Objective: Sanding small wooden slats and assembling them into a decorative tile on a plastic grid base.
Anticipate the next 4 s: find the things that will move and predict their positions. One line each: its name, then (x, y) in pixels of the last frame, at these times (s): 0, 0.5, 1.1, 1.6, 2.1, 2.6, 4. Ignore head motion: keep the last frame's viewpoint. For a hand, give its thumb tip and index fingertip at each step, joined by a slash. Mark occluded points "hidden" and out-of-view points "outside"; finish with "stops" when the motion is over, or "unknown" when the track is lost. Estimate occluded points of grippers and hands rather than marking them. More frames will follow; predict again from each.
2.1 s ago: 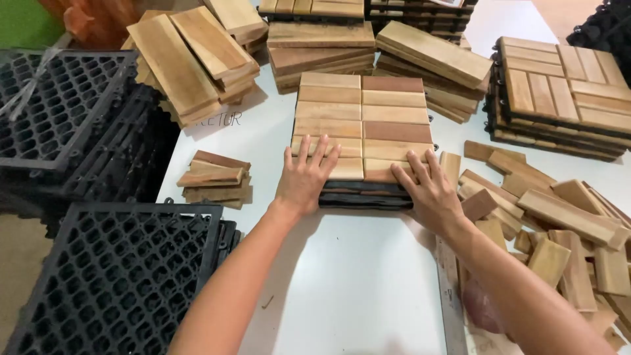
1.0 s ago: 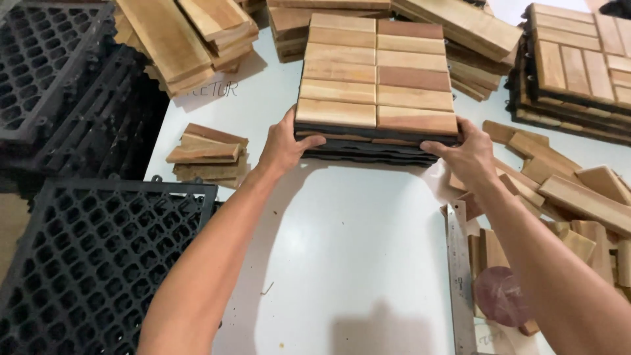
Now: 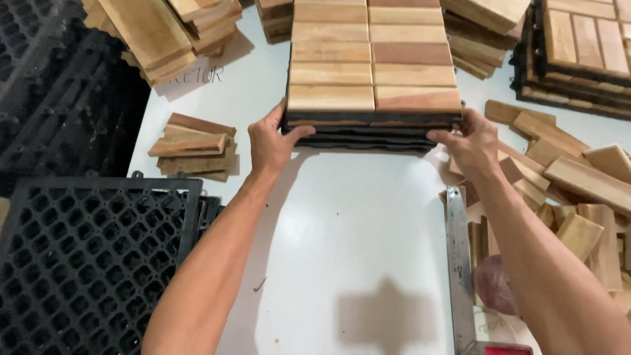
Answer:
left hand: (319, 129)/(290, 96) (313, 135)/(286, 101) (316, 153)/(301, 128) (304, 147)/(296, 129) (302, 148)/(292, 129) (306, 136)/(281, 102) (341, 128)/(290, 63)
right hand: (425, 135)/(446, 114) (419, 145)/(440, 115) (419, 148)/(444, 121) (419, 162)/(439, 137) (422, 159)/(443, 138) (417, 156)/(439, 132) (412, 126)/(453, 71)

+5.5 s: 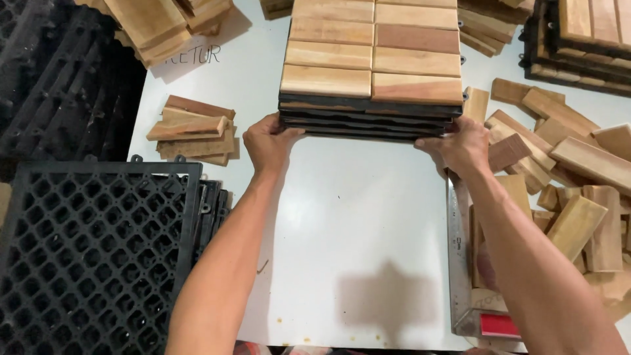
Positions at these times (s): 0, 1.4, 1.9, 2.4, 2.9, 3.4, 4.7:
black plastic grid base: (96, 256) (96, 256) (96, 256) (96, 256) (126, 244) (210, 203) (374, 243)
left hand: (304, 128)/(296, 118) (315, 103)/(273, 72) (266, 203)/(237, 167) (213, 205)/(171, 191) (51, 265)/(23, 265) (69, 254)/(52, 233) (319, 129)/(338, 110)
right hand: (421, 145)/(439, 130) (417, 121)/(464, 83) (374, 243)/(379, 204) (303, 281)/(299, 248) (187, 272)/(226, 239) (333, 232)/(340, 206) (505, 289)/(509, 260)

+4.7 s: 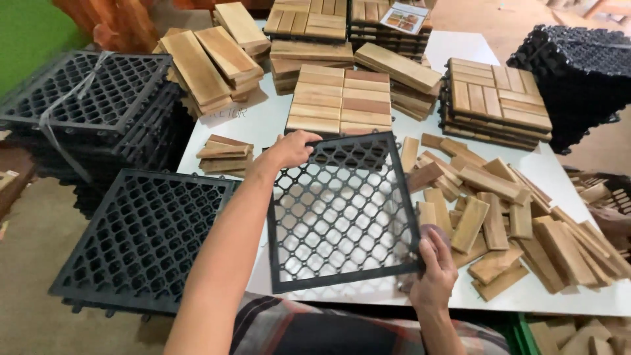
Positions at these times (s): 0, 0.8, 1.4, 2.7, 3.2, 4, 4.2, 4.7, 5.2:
black plastic grid base: (342, 210) (328, 235) stops
yellowish wooden slat: (469, 224) (469, 224) (469, 224) (430, 195) (385, 202) (369, 201) (361, 204) (357, 204) (354, 193)
left hand: (310, 148)/(322, 140) (351, 237)/(335, 197) (431, 261)/(432, 229) (427, 205)/(402, 181) (364, 210)/(358, 188) (350, 203)/(345, 172) (341, 203)/(336, 169) (333, 199)/(332, 190) (349, 206)/(325, 185)
right hand: (426, 242)/(431, 231) (379, 262)/(389, 266) (470, 231)/(485, 231) (426, 223)/(444, 199) (393, 209)/(424, 202) (392, 218)/(393, 221) (384, 231)/(380, 234) (379, 222)/(393, 188) (372, 211)/(372, 190)

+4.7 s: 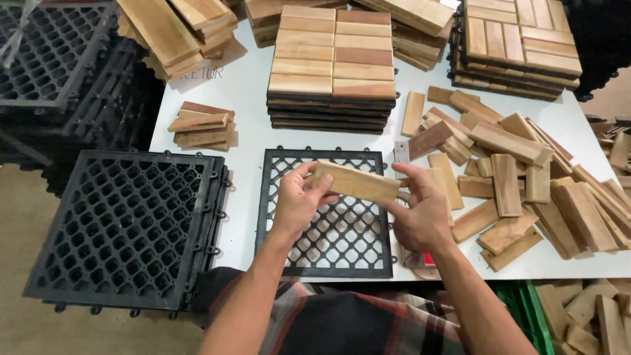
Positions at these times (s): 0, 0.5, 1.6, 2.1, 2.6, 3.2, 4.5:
yellowish wooden slat: (356, 183) (353, 164) stops
pinkish-brown wooden slat: (507, 184) (507, 184) (504, 176) (364, 197) (351, 229) (345, 212) (330, 191)
round maroon sanding disc: (406, 233) (406, 233) (406, 233) (406, 233) (406, 233) (406, 233) (408, 201)
left hand: (328, 177)/(326, 166) (347, 178)/(320, 155) (432, 205)/(415, 177) (362, 191)/(354, 167) (343, 204)/(332, 160) (331, 189)/(325, 179) (341, 194)/(334, 189)
right hand: (382, 200)/(398, 160) (373, 182)/(372, 159) (493, 205)/(511, 188) (368, 217)/(376, 192) (359, 216)/(362, 212) (362, 217)/(353, 221) (403, 206)/(410, 202)

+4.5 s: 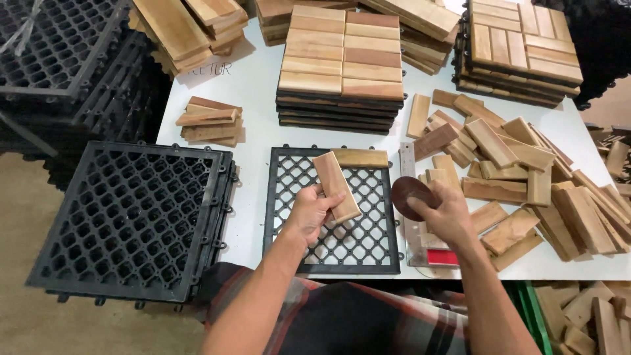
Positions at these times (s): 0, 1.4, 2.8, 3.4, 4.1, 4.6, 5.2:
pinkish-brown wooden slat: (336, 187) (308, 170) (295, 161) (319, 172) (317, 165) (320, 168) (326, 169)
round maroon sanding disc: (413, 198) (353, 202) (329, 224) (367, 211) (333, 216) (336, 225) (360, 216)
left hand: (346, 190)/(338, 186) (301, 162)/(309, 175) (291, 155)/(299, 160) (316, 165)/(323, 174) (320, 166)/(323, 170) (318, 165)/(322, 167) (324, 168)/(328, 157)
right hand: (408, 203)/(415, 199) (361, 212)/(341, 187) (341, 237)/(329, 217) (374, 224)/(366, 196) (339, 230)/(323, 211) (337, 243)/(325, 222) (359, 226)/(349, 211)

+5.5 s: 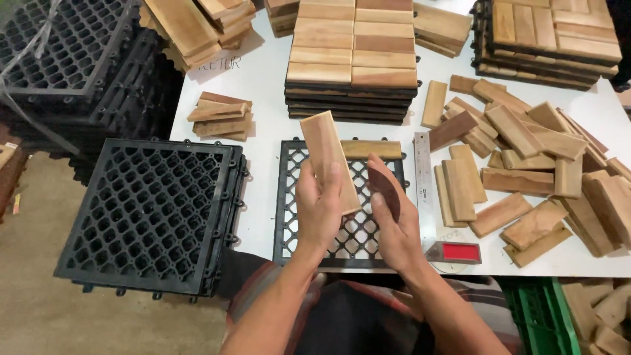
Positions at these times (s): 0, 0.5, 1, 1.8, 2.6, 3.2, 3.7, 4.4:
pinkish-brown wooden slat: (330, 163) (310, 158) (324, 171) (333, 171) (355, 200) (355, 193) (347, 168) (322, 170)
round maroon sanding disc: (384, 193) (378, 203) (364, 216) (382, 204) (394, 181) (409, 174) (396, 192) (365, 205)
left hand: (334, 163)/(335, 166) (307, 152)/(317, 164) (320, 164)/(325, 170) (336, 168)/(337, 169) (359, 196)/(359, 205) (353, 195)/(354, 201) (343, 177)/(344, 168) (349, 178)/(333, 166)
right hand: (375, 195)/(371, 164) (376, 207)/(381, 170) (374, 216)/(366, 186) (379, 204)/(372, 180) (393, 183)/(390, 155) (410, 174)/(398, 171) (387, 185)/(376, 200) (374, 209)/(364, 182)

